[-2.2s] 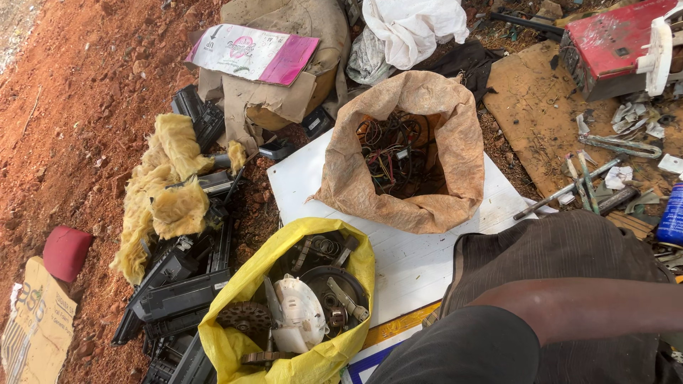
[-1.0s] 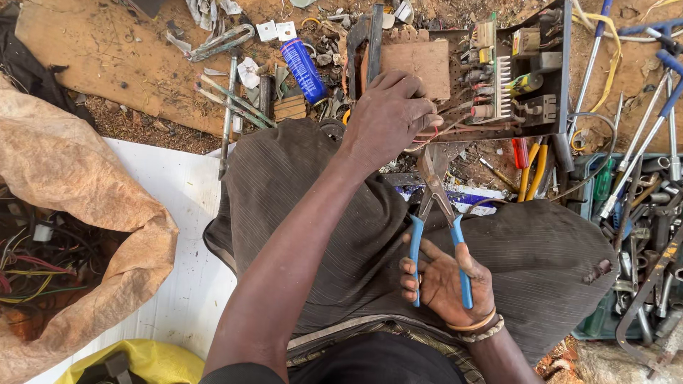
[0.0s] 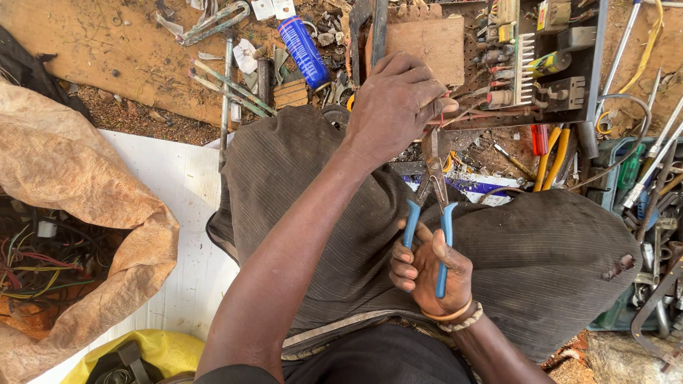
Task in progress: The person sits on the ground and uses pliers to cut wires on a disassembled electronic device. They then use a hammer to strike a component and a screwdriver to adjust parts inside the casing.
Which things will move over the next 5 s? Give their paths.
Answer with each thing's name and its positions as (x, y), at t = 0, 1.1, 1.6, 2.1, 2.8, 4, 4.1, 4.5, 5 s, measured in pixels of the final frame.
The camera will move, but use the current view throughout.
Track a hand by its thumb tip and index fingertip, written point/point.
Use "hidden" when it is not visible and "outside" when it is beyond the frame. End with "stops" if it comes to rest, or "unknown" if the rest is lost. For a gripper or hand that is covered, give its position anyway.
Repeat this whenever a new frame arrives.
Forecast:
blue-handled pliers: (433, 183) (467, 216) (446, 206) (444, 205) (442, 209) (433, 210) stops
open electronic device casing with transformer: (480, 59) (480, 59) (480, 59) (480, 59) (480, 59) (480, 59) (470, 63) (459, 65) (464, 73)
short red wire piece: (441, 115) (338, 193) hidden hidden hidden hidden hidden hidden hidden
left hand: (447, 111)/(440, 94) (299, 208)/(303, 205) (259, 188)/(226, 167) (410, 147)/(424, 119) (420, 153)/(420, 126) (382, 43)/outside (376, 53)/(348, 36) (381, 49)/(348, 28) (385, 56)/(350, 35)
right hand: (447, 232)/(402, 225) (466, 250)/(427, 230) (455, 231)/(411, 222) (445, 231)/(407, 225) (443, 232)/(404, 228) (412, 307)/(428, 311) (478, 250)/(476, 235) (560, 59)/(552, 72) (563, 82)/(554, 91)

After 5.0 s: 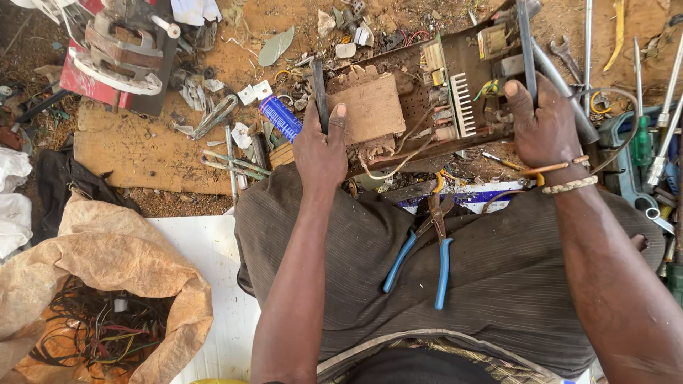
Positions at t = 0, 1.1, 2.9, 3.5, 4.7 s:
open electronic device casing with transformer: (422, 101) (421, 94) (390, 53) (396, 48) (385, 85)
left hand: (342, 110)/(315, 98) (338, 96)/(312, 91) (351, 150)/(361, 139) (335, 110)/(344, 109) (267, 34)/(286, 35)
right hand: (510, 89)/(519, 92) (526, 95)/(534, 93) (360, 18)/outside (337, 154)/(357, 126) (487, 107)/(484, 107)

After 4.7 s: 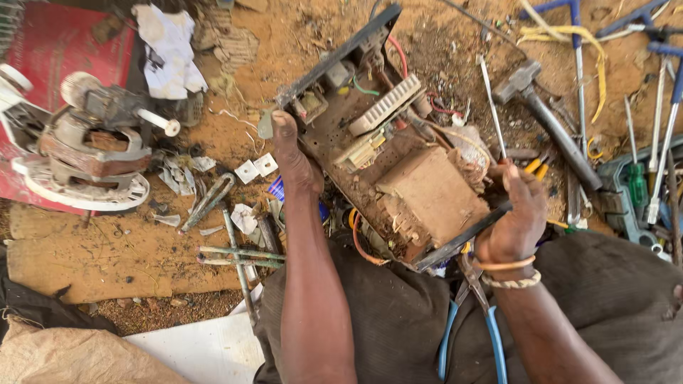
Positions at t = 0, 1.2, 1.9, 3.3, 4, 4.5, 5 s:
open electronic device casing with transformer: (395, 144) (387, 133) (394, 158) (401, 181) (415, 197) (421, 184) (401, 183)
metal hammer: (550, 123) (534, 115) outside (569, 282) (642, 257) (599, 266) (534, 270)
left hand: (276, 110)/(282, 99) (301, 180)/(238, 134) (315, 155)/(276, 106) (353, 162)/(302, 98) (382, 169)/(316, 109) (376, 161)/(315, 100) (343, 174)/(295, 111)
right hand: (516, 172)/(509, 169) (530, 138)/(548, 132) outside (574, 308)/(561, 340) (640, 302)/(612, 314) (615, 294)/(572, 331) (546, 287)/(518, 303)

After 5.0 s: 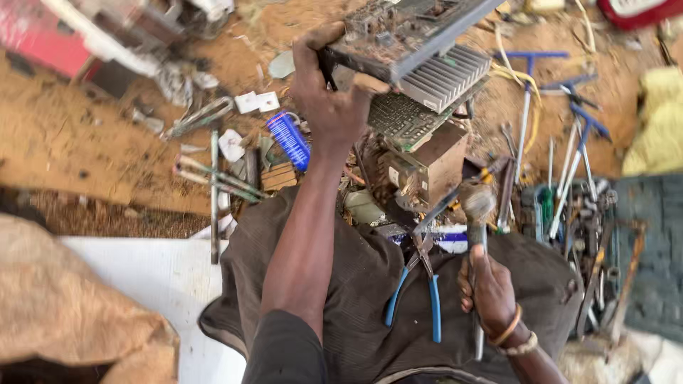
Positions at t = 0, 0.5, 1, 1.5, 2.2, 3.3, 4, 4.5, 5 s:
open electronic device casing with transformer: (416, 112) (411, 110) (407, 114) (390, 112) (368, 110) (413, 120) (389, 120) stops
metal hammer: (478, 240) (580, 238) (639, 334) (556, 176) (507, 170) stops
left hand: (376, 89)/(338, 34) (366, 75)/(334, 37) (356, 66)/(328, 32) (309, 65)/(284, 43) (273, 67)/(267, 63) (341, 97)/(333, 105) (394, 200)/(374, 202) (392, 200)/(368, 197) (395, 203)/(370, 197)
right hand: (486, 252)/(461, 266) (559, 236)/(513, 244) (600, 284)/(545, 304) (544, 182)/(536, 195) (475, 160)/(467, 147) (507, 203)/(514, 188) (469, 230)/(466, 221) (461, 228)/(457, 221) (452, 228)/(449, 221)

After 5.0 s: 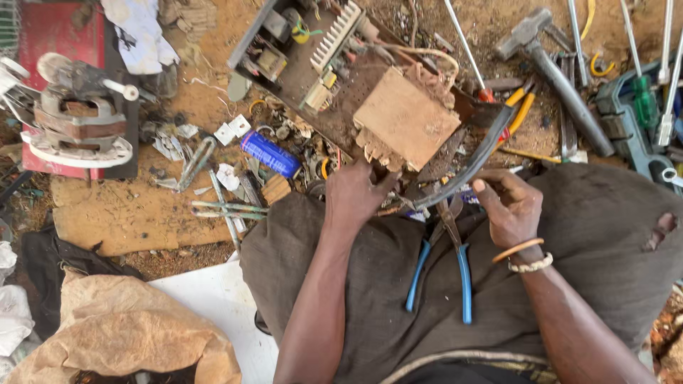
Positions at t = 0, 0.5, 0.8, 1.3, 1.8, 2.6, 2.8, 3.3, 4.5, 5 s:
open electronic device casing with transformer: (366, 87) (371, 87) (374, 88) (375, 87) (377, 88) (381, 85) (383, 88) (384, 89) (353, 85) (343, 97)
left hand: (402, 175)/(372, 178) (404, 174)/(373, 166) (407, 177)/(372, 178) (406, 174)/(374, 160) (403, 174)/(379, 158) (351, 146)/(357, 123) (353, 150)/(354, 125) (365, 140)/(358, 126) (390, 177)/(368, 181) (351, 182)/(348, 178)
right hand: (478, 184)/(476, 175) (472, 184)/(474, 176) (466, 188)/(467, 181) (463, 189)/(464, 181) (464, 189)/(462, 178) (507, 169)/(505, 166) (539, 151)/(540, 139) (463, 112)/(474, 106) (569, 165)/(572, 159) (563, 37)/(577, 24)

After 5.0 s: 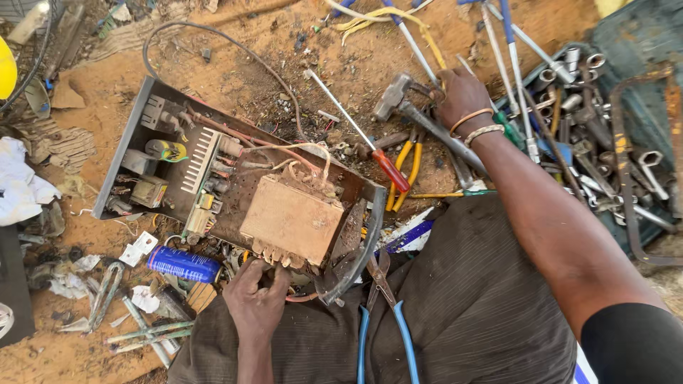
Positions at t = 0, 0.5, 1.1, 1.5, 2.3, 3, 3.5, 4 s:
open electronic device casing with transformer: (243, 192) (233, 196) (237, 202) (246, 196) (263, 178) (286, 156) (270, 165) (276, 163)
T-handle socket wrench with black grip: (498, 59) (498, 59) (500, 39) (516, 58) (365, 231) (187, 291) (210, 264) (167, 312)
left hand: (276, 268)/(271, 265) (278, 271)/(270, 266) (280, 272)/(273, 266) (282, 268)/(278, 256) (249, 217)/(254, 205) (283, 212)/(288, 195) (275, 223)/(274, 200) (276, 221)/(281, 199)
right hand: (430, 88)/(438, 76) (524, 67)/(528, 64) (512, 64)/(517, 55) (520, 53)/(524, 51) (375, 102)/(381, 111) (275, 213)/(301, 220) (275, 164)/(295, 188) (233, 227)/(269, 224)

